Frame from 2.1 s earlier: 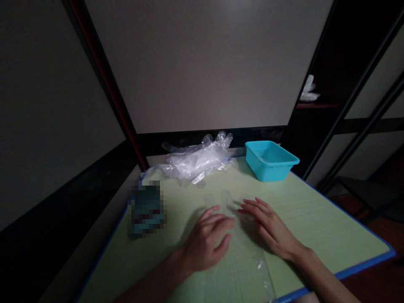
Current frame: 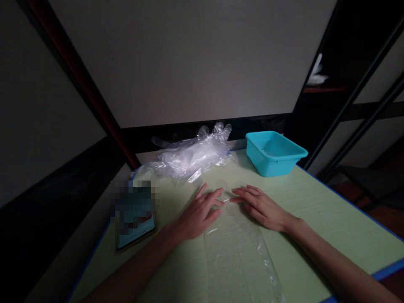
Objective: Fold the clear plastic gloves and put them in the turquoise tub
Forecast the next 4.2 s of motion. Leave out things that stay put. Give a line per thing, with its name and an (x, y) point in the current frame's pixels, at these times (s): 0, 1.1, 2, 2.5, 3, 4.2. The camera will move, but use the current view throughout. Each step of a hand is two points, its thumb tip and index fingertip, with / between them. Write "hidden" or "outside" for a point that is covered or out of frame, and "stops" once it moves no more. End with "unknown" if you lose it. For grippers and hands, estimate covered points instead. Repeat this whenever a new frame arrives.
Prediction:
left hand: (222, 212)/(228, 192) (209, 191)/(218, 191) (208, 197)/(221, 197) (203, 193)/(221, 199) (205, 193)/(223, 200) (206, 195)/(223, 203)
right hand: (247, 209)/(231, 194) (246, 205)/(235, 204) (235, 205)/(236, 213) (244, 196)/(242, 202) (234, 207)/(236, 213) outside

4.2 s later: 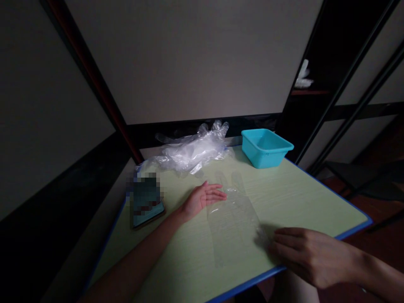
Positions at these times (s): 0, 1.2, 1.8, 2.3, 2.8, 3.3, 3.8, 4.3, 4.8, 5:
clear plastic glove: (232, 217) (232, 197) (230, 187) (225, 187) (226, 190) stops
left hand: (208, 181)/(223, 188) (203, 179)/(224, 191) (217, 190)/(226, 194) (214, 184)/(222, 188) (212, 184)/(222, 190) (212, 185)/(212, 180) (216, 189)/(213, 177) (212, 200)/(211, 182) (208, 207)/(209, 182) (208, 208)/(209, 183)
right hand: (282, 261)/(278, 271) (255, 181)/(256, 186) (248, 174)/(242, 176) (242, 192)/(233, 172) (240, 188)/(234, 170) (239, 185)/(239, 166) (238, 188)/(236, 166) (246, 195)/(243, 166) (249, 199)/(241, 170) (249, 198)/(241, 171)

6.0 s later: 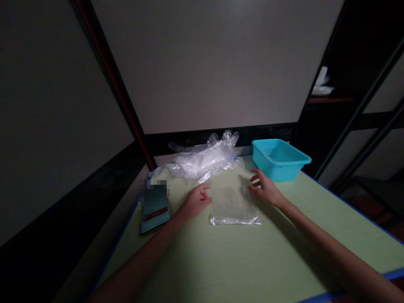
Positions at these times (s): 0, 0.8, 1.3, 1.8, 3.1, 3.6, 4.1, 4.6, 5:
left hand: (210, 200)/(211, 191) (210, 192)/(213, 187) (211, 193)/(214, 189) (212, 193)/(215, 190) (228, 208)/(232, 196) (223, 217)/(224, 197) (218, 217)/(224, 197) (219, 224)/(225, 202) (219, 228)/(225, 201)
right hand: (249, 187)/(249, 172) (245, 186)/(246, 176) (249, 190)/(245, 177) (245, 184)/(245, 176) (238, 205)/(232, 190) (243, 213)/(238, 194) (248, 225)/(238, 213) (254, 224)/(250, 226) (259, 221)/(249, 222)

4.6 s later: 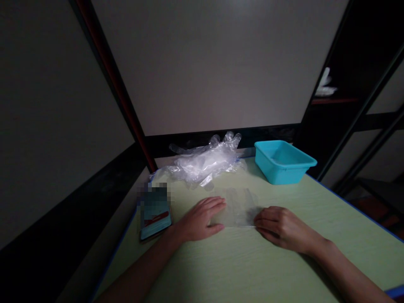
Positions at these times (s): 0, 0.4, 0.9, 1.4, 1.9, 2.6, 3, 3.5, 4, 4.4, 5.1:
clear plastic glove: (237, 208) (238, 206) (238, 202) (247, 208) (245, 225) (245, 222) (241, 206) stops
left hand: (222, 229)/(229, 206) (222, 233)/(229, 205) (223, 226)/(230, 207) (221, 211)/(225, 217) (228, 205)/(222, 213) (234, 219)/(230, 206) (226, 189)/(228, 173) (214, 200)/(219, 188) (216, 201)/(220, 191) stops
right hand: (260, 229)/(255, 231) (264, 225)/(254, 227) (262, 213)/(255, 212) (269, 199)/(266, 203) (262, 199)/(265, 203) (259, 198)/(263, 202) (260, 208)/(262, 200) (257, 199)/(252, 188) (255, 214)/(243, 184) unknown

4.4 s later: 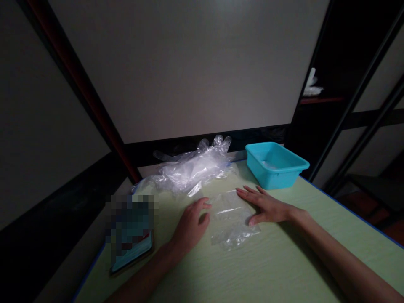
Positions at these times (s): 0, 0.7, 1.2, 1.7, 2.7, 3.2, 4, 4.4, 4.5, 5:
left hand: (206, 214)/(211, 201) (207, 215)/(212, 203) (206, 215)/(212, 204) (244, 228)/(234, 197) (234, 237)/(223, 202) unknown

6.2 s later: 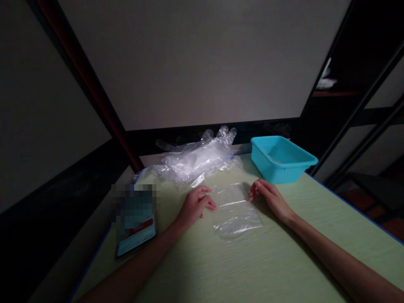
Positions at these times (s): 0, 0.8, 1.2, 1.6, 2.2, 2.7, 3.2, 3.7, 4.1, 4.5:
clear plastic glove: (234, 210) (234, 211) (235, 212) (235, 211) (234, 211) (232, 211) (231, 209) (230, 208) (231, 207) (226, 194)
right hand: (256, 182)/(253, 192) (254, 184)/(255, 192) (261, 208)/(258, 211) (268, 227)/(269, 228) (267, 226)/(265, 227) (265, 223)/(253, 218) (256, 211)/(248, 210) (257, 212)/(247, 209) (254, 209)/(250, 208) (242, 188)/(249, 193)

